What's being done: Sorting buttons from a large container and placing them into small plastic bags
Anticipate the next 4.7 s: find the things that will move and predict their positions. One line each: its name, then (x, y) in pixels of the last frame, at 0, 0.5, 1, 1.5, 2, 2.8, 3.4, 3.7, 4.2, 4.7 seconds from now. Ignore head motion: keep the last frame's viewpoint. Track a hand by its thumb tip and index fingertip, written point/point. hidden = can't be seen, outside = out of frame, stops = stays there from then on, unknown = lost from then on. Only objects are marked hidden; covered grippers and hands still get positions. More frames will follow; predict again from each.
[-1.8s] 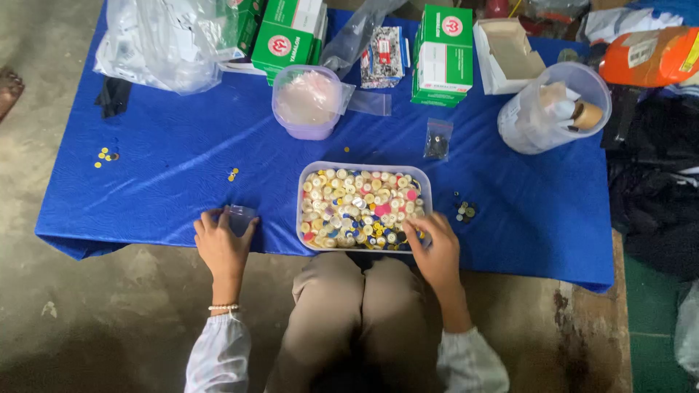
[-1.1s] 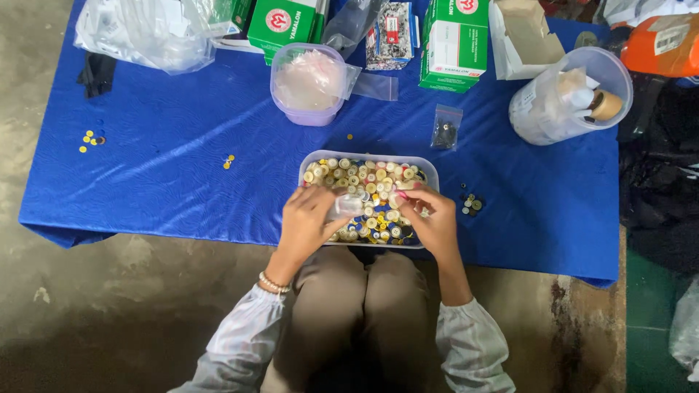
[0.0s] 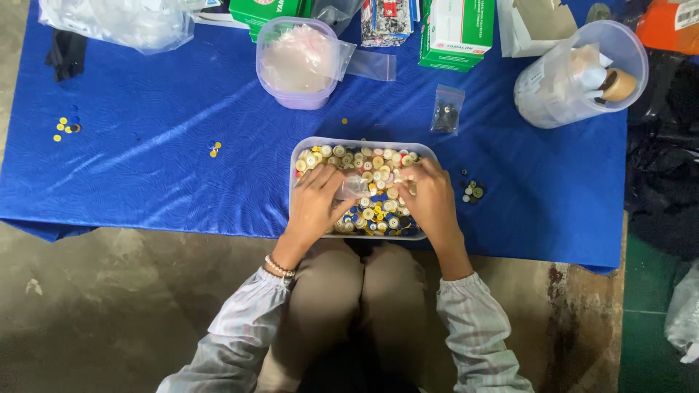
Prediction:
small clear zip bag: (353, 187) (354, 188) (354, 189) (351, 184) (347, 185) (348, 190) (357, 171) (340, 160) (327, 166) (335, 178)
left hand: (357, 196)/(345, 184) (355, 194)/(351, 181) (365, 196)/(354, 186) (355, 190)/(354, 172) (348, 192)/(348, 171) (367, 193)/(359, 180) (348, 167)/(359, 165) (356, 181)/(352, 156) (343, 183)/(331, 157) (344, 191)/(340, 175)
right hand: (398, 188)/(402, 175) (395, 185)/(398, 179) (362, 187)/(357, 180) (391, 184)/(388, 177) (379, 176)/(380, 169) (361, 185)/(351, 181) (373, 156)/(368, 157) (388, 155)/(386, 146) (390, 195)/(382, 186) (383, 183)/(383, 177)

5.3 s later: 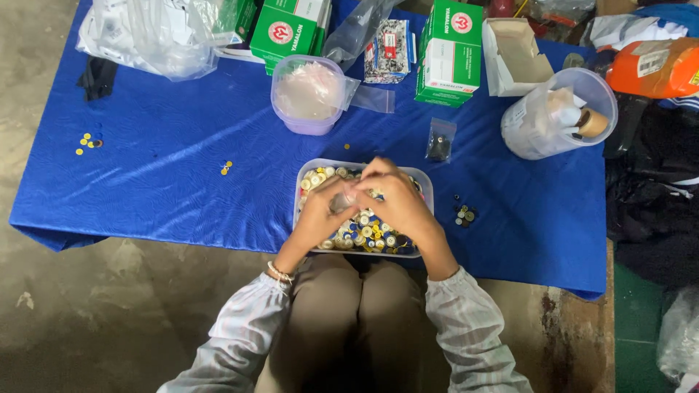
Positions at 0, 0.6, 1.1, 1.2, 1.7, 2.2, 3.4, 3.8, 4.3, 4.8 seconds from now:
small clear zip bag: (343, 201) (360, 184) (343, 193) (341, 195) (341, 198) (347, 198) (338, 190) (337, 189) (337, 198) (384, 145)
left hand: (360, 205)/(363, 188) (348, 192)/(358, 188) (337, 203)/(339, 199) (338, 204)/(336, 200) (337, 204)/(331, 207) (353, 211)/(338, 192) (355, 203)/(340, 167) (354, 206)/(348, 171) (338, 188)/(342, 186) (361, 202)/(362, 176)
right hand: (354, 193)/(354, 193) (371, 171)/(366, 165) (381, 198)/(374, 183) (376, 200)/(371, 193) (374, 190)/(373, 190) (361, 192)/(358, 184) (361, 206)/(357, 200) (360, 178)/(359, 173) (345, 194)/(342, 182) (406, 134)/(406, 129)

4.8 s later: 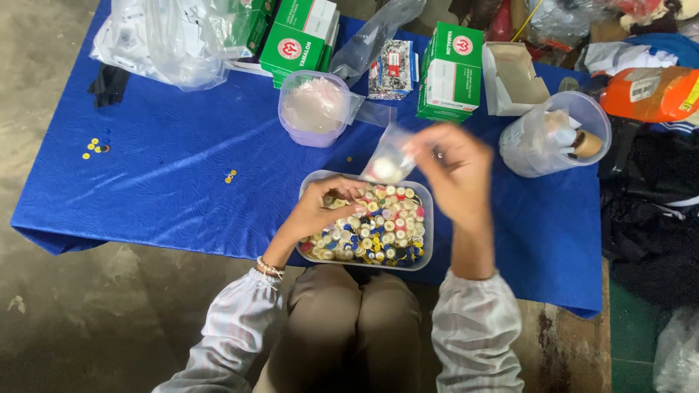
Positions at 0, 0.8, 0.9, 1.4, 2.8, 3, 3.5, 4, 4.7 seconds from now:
small clear zip bag: (390, 156) (391, 196) (390, 204) (388, 207) (508, 174) (505, 182) (477, 188) (400, 211) (361, 213)
left hand: (364, 211)/(367, 186) (389, 221)/(382, 216) (387, 226)/(377, 225) (380, 219)/(380, 212) (344, 208)/(348, 215) (346, 208)/(349, 216) (347, 204)/(352, 212) (361, 229)/(362, 192) (367, 222)/(362, 205)
right hand: (412, 146)/(412, 141) (401, 187)/(401, 183) (402, 191)/(403, 186) (398, 198)/(395, 196) (525, 166)/(531, 165) (523, 173)/(531, 173) (484, 188)/(496, 186) (416, 213)/(414, 213) (372, 212)/(369, 194)

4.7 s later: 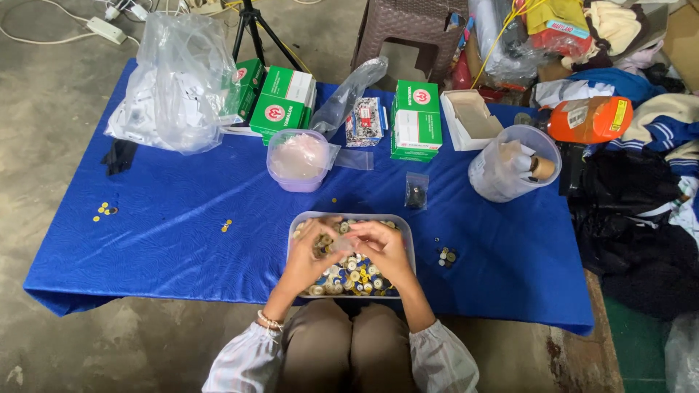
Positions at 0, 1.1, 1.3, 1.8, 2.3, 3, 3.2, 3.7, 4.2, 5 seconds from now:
small clear zip bag: (343, 243) (347, 258) (345, 257) (351, 258) (358, 249) (367, 254) (370, 251) (376, 224) (411, 215) (448, 198)
left hand: (347, 250)/(341, 236) (345, 254)/(338, 248) (346, 253)/(339, 248) (349, 263)/(347, 258) (351, 249)/(358, 248) (357, 261)/(366, 259) (355, 248)/(364, 250) (358, 216)/(366, 209) (357, 189)/(365, 200) (361, 167)/(362, 169)
right hand: (353, 243)/(349, 227) (348, 273)/(377, 279) (348, 271)/(375, 277) (344, 265)/(350, 232) (366, 253)/(364, 248) (370, 263)/(376, 262) (378, 251)/(381, 256) (383, 247)/(385, 235) (422, 231)/(424, 221) (458, 208)/(467, 200)

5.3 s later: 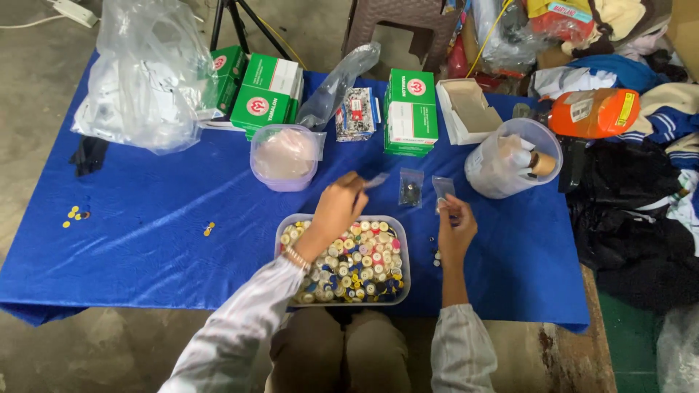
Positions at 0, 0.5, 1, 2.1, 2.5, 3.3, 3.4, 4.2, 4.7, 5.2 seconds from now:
small clear zip bag: (374, 181) (310, 242) (297, 247) (327, 254) (328, 258) (322, 242) (316, 243) (316, 252) (325, 253) (329, 255)
left hand: (364, 192)/(364, 192) (308, 242)/(306, 245) (302, 256)/(283, 235) (332, 260)/(334, 233) (336, 261)/(336, 237) (330, 252)/(319, 227) (328, 254)/(312, 226) (329, 264)/(313, 231) (336, 264)/(322, 233) (344, 264)/(330, 236)
right hand: (440, 205)/(447, 196) (348, 260)/(346, 250) (340, 265)/(343, 262) (349, 245)/(351, 238) (342, 245)/(341, 241) (344, 244)/(342, 239) (348, 257)/(341, 250) (351, 252)/(353, 251) (361, 256)/(358, 250) (348, 252)/(348, 249)

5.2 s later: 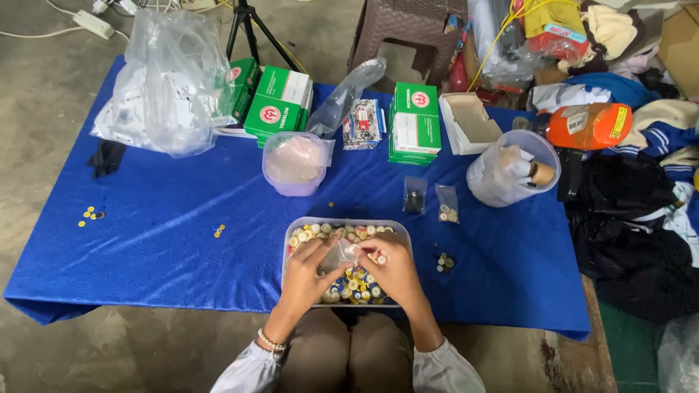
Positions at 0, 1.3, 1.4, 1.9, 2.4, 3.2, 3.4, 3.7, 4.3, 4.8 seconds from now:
small clear zip bag: (337, 254) (308, 222) (313, 225) (334, 240) (337, 235) (332, 239) (338, 240) (337, 244) (326, 236) (315, 231)
left hand: (352, 264)/(339, 236) (322, 237)/(308, 208) (326, 241)/(311, 211) (339, 249)/(335, 228) (336, 246)/(332, 228) (335, 252)/(328, 230) (341, 251)/(338, 230) (343, 250)/(341, 234) (331, 249)/(324, 229) (326, 240)/(317, 220)
right hand: (356, 252)/(356, 248) (357, 259)/(361, 254) (357, 259)/(360, 254) (366, 241)/(366, 233) (358, 229)/(354, 228) (365, 246)/(362, 235) (360, 244)/(357, 232) (353, 243)/(347, 236) (354, 233)/(352, 228) (346, 248)/(343, 245)

